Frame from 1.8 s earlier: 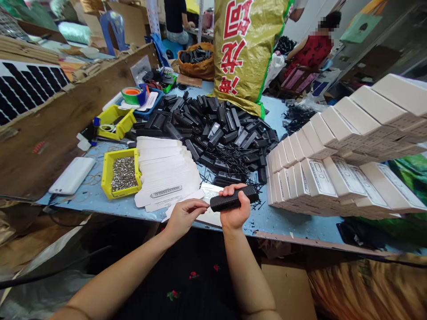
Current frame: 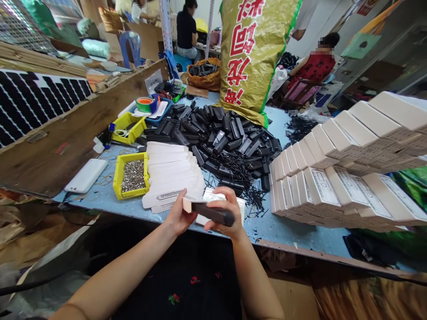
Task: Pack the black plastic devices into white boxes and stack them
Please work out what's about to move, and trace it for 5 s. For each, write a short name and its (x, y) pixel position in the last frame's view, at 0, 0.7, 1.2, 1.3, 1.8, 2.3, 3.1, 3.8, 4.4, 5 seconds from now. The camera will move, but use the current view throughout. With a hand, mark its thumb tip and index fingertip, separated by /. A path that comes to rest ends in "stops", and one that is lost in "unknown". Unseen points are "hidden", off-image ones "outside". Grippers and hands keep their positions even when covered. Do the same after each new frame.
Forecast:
black plastic device: (215, 213) (183, 205) (191, 197) (194, 198) hidden hidden hidden hidden hidden hidden
white cardboard box: (192, 205) (183, 206) (190, 200) (192, 200) (194, 203) (198, 208) hidden hidden hidden hidden
black plastic device: (232, 188) (232, 188) (232, 188) (232, 188) (232, 188) (232, 188) (230, 186) (234, 194) (232, 201) (234, 206)
white cardboard box: (168, 196) (168, 196) (168, 196) (168, 196) (168, 196) (168, 196) (168, 196) (168, 196) (168, 196) (176, 193)
left hand: (188, 189)/(196, 193) (187, 213)/(180, 196) (194, 207)/(189, 189) (195, 209)/(193, 189) (199, 209)/(196, 185) (200, 199)/(193, 180) (140, 177)/(136, 177) (204, 202)/(202, 202) (214, 209)/(209, 206) (173, 202)/(174, 192)
right hand: (204, 228)/(208, 205) (212, 178)/(214, 181) (211, 178)/(210, 178) (211, 184)/(212, 178) (197, 198)/(193, 190) (191, 220)/(208, 189) (230, 184)/(228, 178) (240, 192)/(240, 187) (240, 191)/(240, 192) (232, 196)/(239, 192)

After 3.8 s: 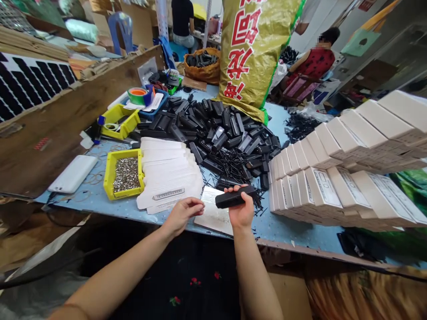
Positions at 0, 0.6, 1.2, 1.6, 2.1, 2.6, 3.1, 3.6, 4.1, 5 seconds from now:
black plastic device: (235, 196) (233, 204) (233, 208) (234, 212) (234, 212) (234, 212) (234, 206) (228, 186) (200, 201) (189, 200)
white cardboard box: (168, 195) (168, 195) (173, 194) (179, 230) (187, 232) (186, 229) (181, 200) (196, 206) (183, 207) (189, 201)
left hand: (203, 205)/(201, 204) (214, 212)/(208, 208) (169, 203)/(171, 192) (194, 220)/(199, 207) (200, 231)/(205, 213) (206, 228)/(204, 192) (174, 193)/(180, 191) (183, 204)/(191, 201) (188, 221)/(175, 194) (193, 209)/(187, 190)
right hand: (241, 194)/(241, 188) (242, 193)/(241, 194) (231, 197)/(238, 192) (194, 212)/(195, 197) (216, 207)/(206, 199) (205, 220)/(199, 204) (234, 208)/(243, 195) (240, 185)/(230, 173) (196, 206)/(200, 187) (207, 180)/(206, 183)

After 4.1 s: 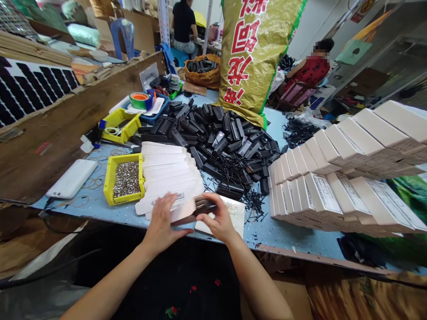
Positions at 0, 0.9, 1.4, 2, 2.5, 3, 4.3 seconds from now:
black plastic device: (204, 206) (191, 205) (194, 204) hidden hidden hidden hidden
white cardboard box: (185, 212) (190, 206) (193, 204) (198, 207) (284, 207) hidden hidden
left hand: (189, 226)/(177, 198) (194, 214)/(188, 195) (196, 212)/(190, 187) (199, 211)/(191, 183) (189, 205)/(180, 182) (133, 184)/(132, 186) (194, 220)/(192, 222)
right hand: (199, 211)/(202, 192) (208, 184)/(207, 186) (209, 193)/(210, 183) (197, 201)/(189, 195) (260, 217)/(277, 195) (270, 189)/(265, 182) (242, 190)/(238, 184)

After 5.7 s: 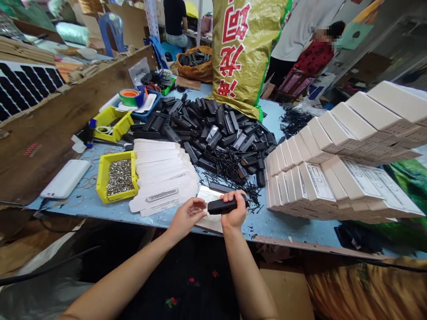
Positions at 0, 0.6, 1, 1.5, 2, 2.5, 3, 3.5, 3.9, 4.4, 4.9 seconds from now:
black plastic device: (227, 204) (221, 212) (227, 209) (227, 209) (221, 213) (211, 207) (185, 201) (186, 200) hidden hidden hidden
white cardboard box: (162, 196) (168, 209) (182, 227) (190, 230) (179, 222) (190, 204) (185, 201) (185, 201) (190, 202) stops
left hand: (203, 210)/(201, 203) (177, 208)/(176, 204) (186, 244)/(192, 209) (206, 236)/(199, 193) (182, 204)/(182, 192) (179, 203)/(179, 197) (190, 210)/(181, 193) (190, 209)/(183, 189) (193, 211)/(192, 196) (195, 211)/(188, 182) (195, 206)/(187, 179)
right hand: (241, 197)/(239, 201) (216, 200)/(220, 191) (192, 230)/(196, 229) (204, 226)/(193, 212) (225, 218)/(211, 211) (198, 218)/(212, 198) (204, 181)/(204, 179) (205, 179)/(205, 170) (194, 194)/(192, 184) (194, 194)/(189, 187) (186, 205)/(182, 191)

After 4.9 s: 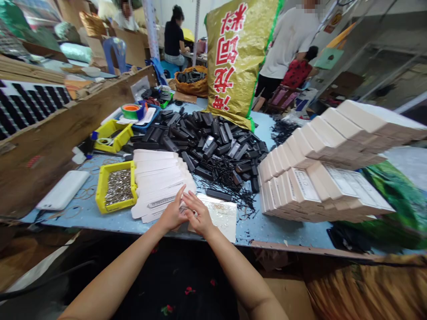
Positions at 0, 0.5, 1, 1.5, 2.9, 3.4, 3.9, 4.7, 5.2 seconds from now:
white cardboard box: (185, 209) (219, 219) (418, 201) (365, 189) (368, 194) (367, 193) (367, 193) hidden hidden
left hand: (192, 211)/(184, 186) (209, 222)/(214, 206) (247, 210)/(250, 197) (317, 203)/(316, 200) (337, 197)/(328, 177) (336, 197)/(325, 174) (312, 185)/(303, 171) (115, 191)/(113, 181) (155, 203)/(157, 194)
right hand: (184, 210)/(179, 197) (220, 240)/(222, 202) (412, 200)/outside (366, 194)/(360, 188) (409, 206)/(368, 194) (420, 211)/(390, 197) (361, 194)/(351, 197) (239, 249)/(236, 244) (186, 203)/(185, 198)

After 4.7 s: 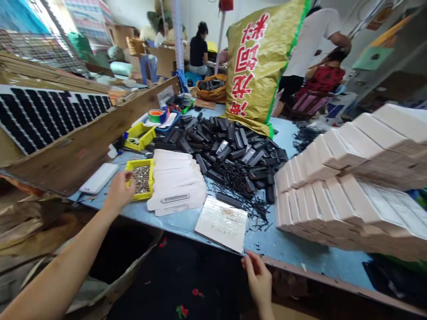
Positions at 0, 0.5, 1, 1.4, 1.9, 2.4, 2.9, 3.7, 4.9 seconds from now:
black plastic device: (229, 200) (229, 200) (238, 202) (226, 210) (228, 210) (235, 214) (235, 214) (229, 213) (229, 224)
white cardboard box: (175, 199) (176, 198) (175, 199) (175, 199) (175, 199) (175, 199) (175, 199) (185, 222) (184, 234)
left hand: (137, 183)/(136, 174) (168, 198)/(171, 190) (145, 181)/(145, 184) (204, 211)/(203, 212) (210, 215)/(206, 214) (198, 208)/(200, 207) (157, 174)/(162, 173) (191, 223)/(197, 218) (197, 220)/(195, 198)
right hand: (246, 260)/(244, 254) (197, 203)/(196, 198) (243, 200)/(240, 196) (226, 202)/(227, 196) (242, 201)/(239, 201) (231, 208)/(232, 210) (233, 202)/(245, 199) (198, 214)/(202, 196) (225, 224)/(213, 212)

